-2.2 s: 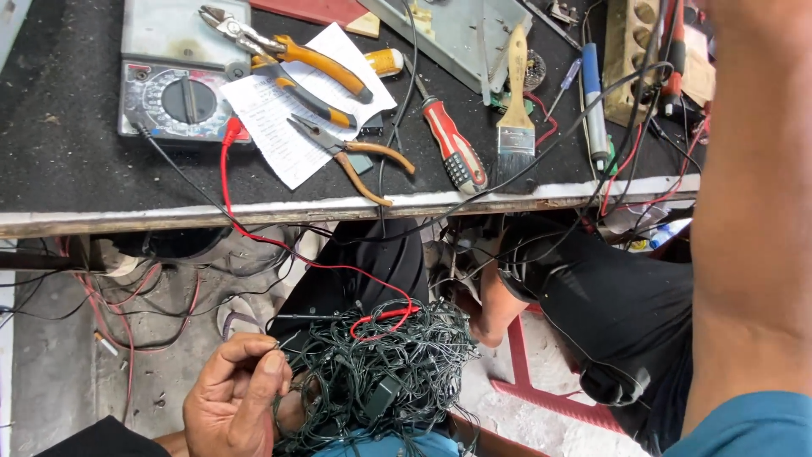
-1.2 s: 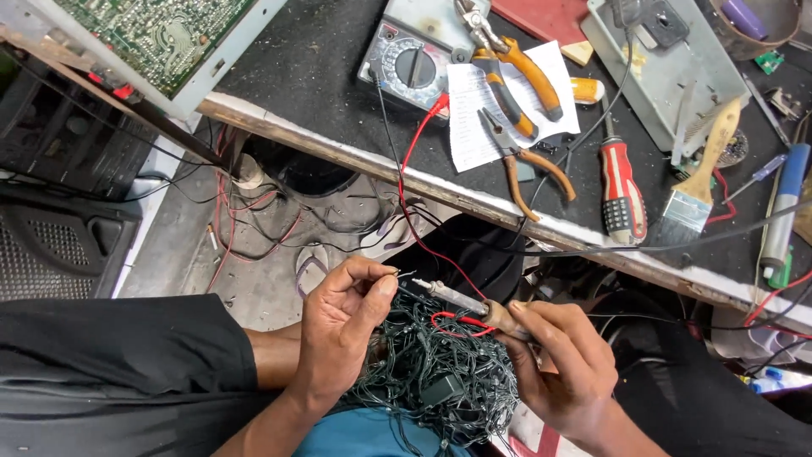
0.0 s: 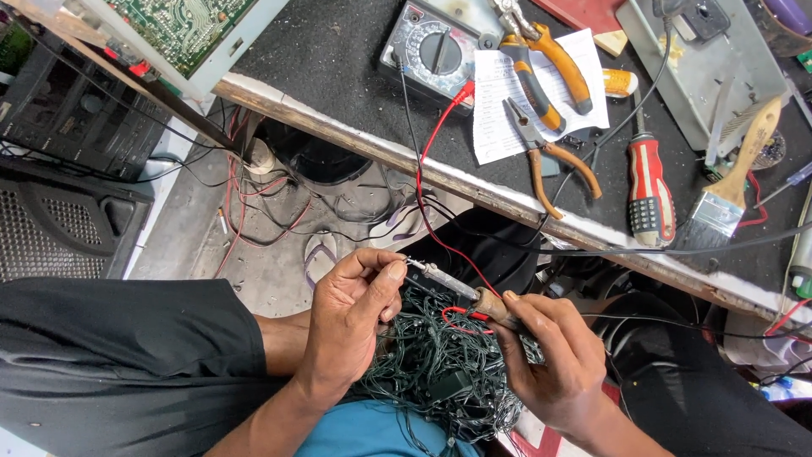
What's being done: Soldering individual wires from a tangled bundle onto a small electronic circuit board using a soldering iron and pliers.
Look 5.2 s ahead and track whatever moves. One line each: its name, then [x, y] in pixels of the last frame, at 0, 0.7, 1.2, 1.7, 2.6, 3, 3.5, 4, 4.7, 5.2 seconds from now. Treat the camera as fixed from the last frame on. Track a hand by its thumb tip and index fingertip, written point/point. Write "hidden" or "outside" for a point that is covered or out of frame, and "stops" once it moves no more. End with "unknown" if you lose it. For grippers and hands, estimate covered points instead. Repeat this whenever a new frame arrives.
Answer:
wooden-handled soldering iron: [485, 302] [484, 301] [488, 302] [485, 302] [485, 304] [504, 276] [469, 253] [465, 246] [460, 249] [567, 218]
tangled dark green string-light wires: [438, 362] [438, 362] [436, 362] [437, 362] [436, 361] [447, 362] [470, 374] [476, 377] [472, 366] [479, 365]
left hand: [398, 269]/[402, 262] [401, 271]/[402, 263] [399, 270]/[403, 267] [401, 272]/[406, 272] [402, 275]/[406, 274] [415, 286]/[418, 282] [445, 309]/[447, 302] [442, 312]/[445, 306] [434, 311]/[432, 301] [412, 316]/[413, 306]
right hand: [494, 323]/[512, 298] [492, 322]/[510, 297] [497, 322]/[516, 299] [494, 323]/[512, 298] [497, 323]/[511, 298] [520, 318]/[536, 288] [464, 308]/[468, 293] [462, 292]/[470, 283] [460, 302]/[460, 286] [555, 269]/[549, 264]

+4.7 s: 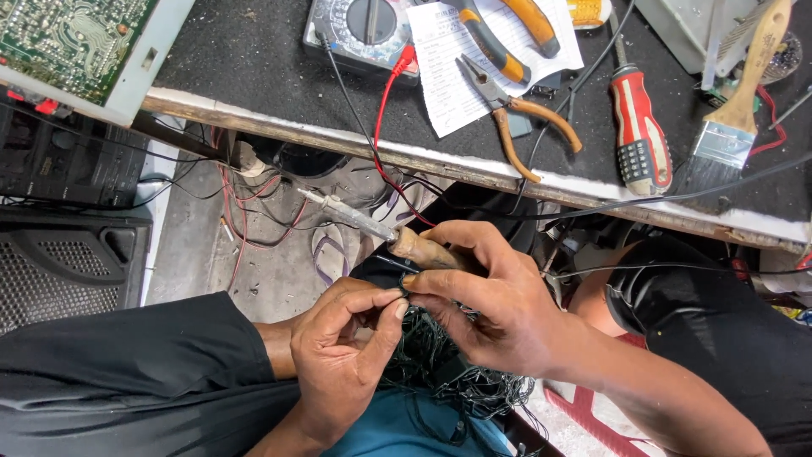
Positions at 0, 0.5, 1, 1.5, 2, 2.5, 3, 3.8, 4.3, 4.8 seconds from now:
wooden-handled soldering iron: [403, 242] [489, 194] outside outside outside outside stops
tangled dark green string-light wires: [444, 362] [466, 351] [479, 343] [480, 348] [477, 353] [469, 368] [400, 379] [465, 366] [466, 365] [474, 358]
large yellow-and-grey pliers: [505, 25] [505, 25] [505, 25] [505, 25] [505, 25] [505, 25] [505, 25] outside outside outside
white paper sheet: [472, 61] [472, 61] [472, 61] [472, 61] [472, 61] [472, 61] [472, 61] [472, 61] [475, 27] outside
left hand: [401, 306]/[398, 296] [388, 311]/[387, 301] [375, 332]/[377, 311] [388, 340]/[390, 316] [392, 337]/[393, 328] [401, 347]/[398, 348] [388, 347]/[386, 348] [399, 347]/[395, 343] [397, 346]/[395, 343] [391, 344]/[395, 332]
right hand: [421, 295]/[416, 280] [517, 247]/[508, 242] outside outside outside [430, 110]/[475, 91] [440, 120]/[459, 86] [504, 44]/outside [530, 6]/outside outside

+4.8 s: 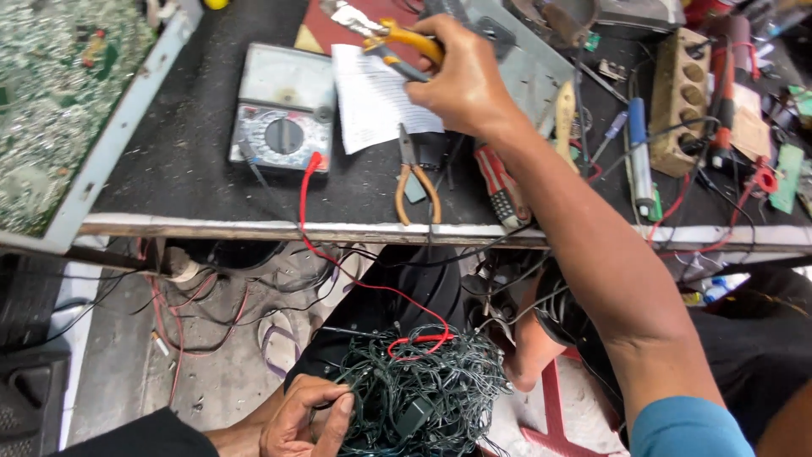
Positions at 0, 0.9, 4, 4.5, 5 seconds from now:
tangled dark green string-light wires: [421, 391] [418, 387] [401, 396] [415, 399] [398, 399]
large yellow-and-grey pliers: [400, 44] [391, 90] [386, 95] stops
white paper sheet: [374, 99] [356, 115] stops
red solder spool: [763, 179] [763, 179] hidden [380, 207] [342, 197]
left hand: [345, 398]/[346, 387] [333, 404]/[331, 394] [328, 332]/[332, 324] [345, 341]/[348, 336] [342, 326]/[346, 320]
right hand: [414, 83]/[407, 34] [351, 188]/[360, 153] unknown

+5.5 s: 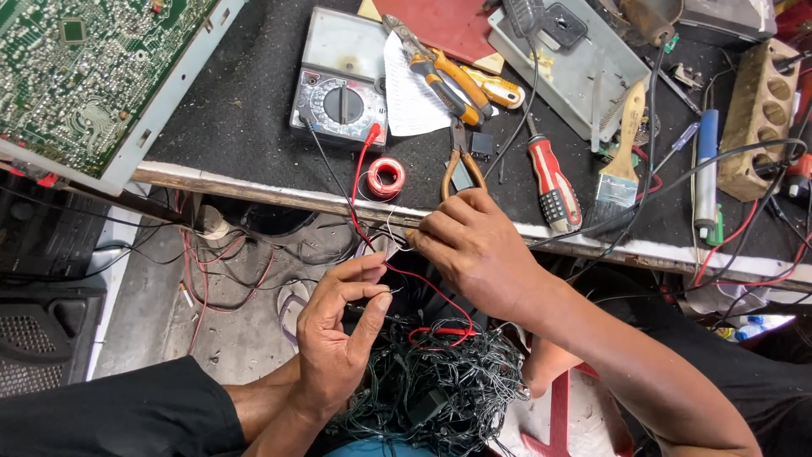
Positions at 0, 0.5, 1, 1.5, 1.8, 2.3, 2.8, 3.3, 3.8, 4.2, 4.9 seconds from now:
wooden-handled soldering iron: [642, 18] [642, 18] [642, 18] [646, 6] [643, 7] [664, 23] [697, 35] [580, 244] [505, 303] [495, 308] [487, 311]
tangled dark green string-light wires: [438, 387] [461, 383] [475, 370] [474, 368] [471, 371] [461, 379] [447, 376] [429, 371] [414, 370] [406, 368] [401, 370]
left hand: [386, 298]/[388, 291] [421, 296]/[423, 285] [430, 287]/[433, 281] [421, 293]/[425, 289] [420, 294]/[423, 288] [414, 285]/[418, 276] [411, 275]/[414, 266] [405, 275]/[405, 265] [399, 278]/[400, 271] stops
right hand: [414, 243]/[409, 235] [414, 262]/[421, 252] [432, 245]/[460, 256] [624, 15]/outside [646, 22]/[666, 2] [693, 36]/[694, 16] [748, 70]/[745, 36] [584, 294]/[564, 248] [507, 319]/[508, 287] [498, 326]/[504, 302] [490, 330]/[496, 305]

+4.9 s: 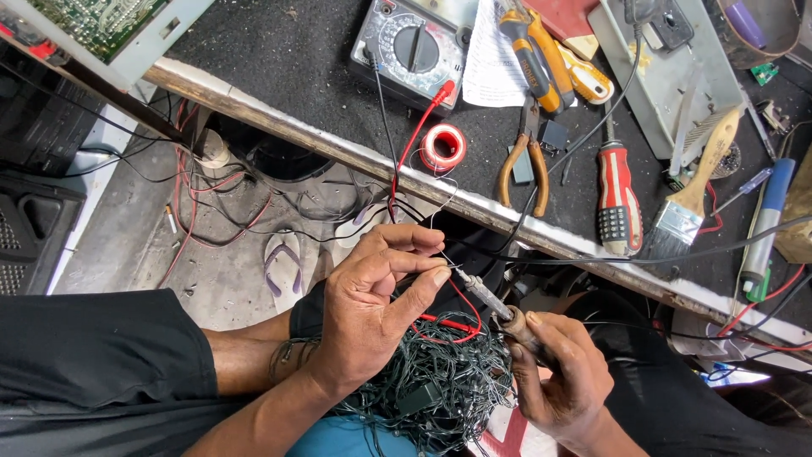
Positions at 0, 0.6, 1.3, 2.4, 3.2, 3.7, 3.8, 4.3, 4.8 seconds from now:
wooden-handled soldering iron: [513, 321] [511, 319] [509, 318] [507, 315] [536, 307] [487, 330] [485, 336] [445, 378] [488, 313]
tangled dark green string-light wires: [431, 378] [431, 377] [430, 376] [429, 376] [430, 359] [412, 358] [406, 355] [400, 363] [424, 373]
small dark green controller box with circuit board: [416, 399] [416, 399] [416, 399] [416, 399] [416, 399] [416, 399] [416, 399] [416, 395] [436, 356]
left hand: [441, 273]/[443, 267] [440, 272]/[443, 266] [439, 271]/[441, 265] [438, 272]/[437, 265] [430, 275]/[429, 265] [358, 306]/[356, 299] [347, 313]/[344, 306] [315, 327]/[309, 322] [318, 351]/[316, 348]
right hand: [517, 344]/[532, 321] [516, 343]/[530, 319] [515, 341]/[528, 318] [514, 341]/[529, 318] [538, 342]/[560, 302] [463, 360]/[483, 362] [455, 377]/[464, 362] [429, 409]/[427, 382] [456, 355]/[472, 339]

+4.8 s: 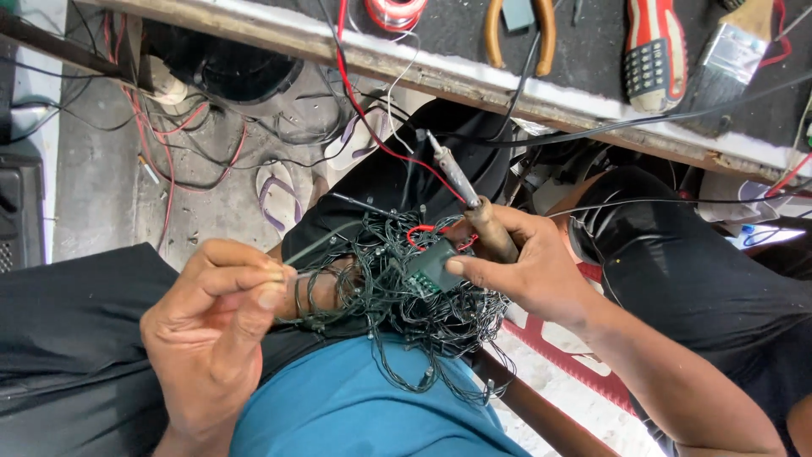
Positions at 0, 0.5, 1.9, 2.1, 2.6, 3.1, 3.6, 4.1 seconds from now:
wooden-handled soldering iron: [481, 212] [560, 132] outside outside outside outside stops
tangled dark green string-light wires: [412, 292] [483, 296] [489, 293] [502, 289] [498, 273] [502, 266] [508, 265] [519, 258]
small dark green controller box with circuit board: [434, 269] [505, 205] outside outside outside outside stops
left hand: [281, 288]/[279, 284] [421, 265]/[425, 257] [440, 158]/[446, 146] [457, 171]/[458, 161] [482, 131]/[482, 127] [485, 128]/[484, 122] [494, 122]/[490, 133] [498, 121]/[499, 121]
right hand: [451, 266]/[469, 245] [507, 192]/[514, 174] outside outside outside stops

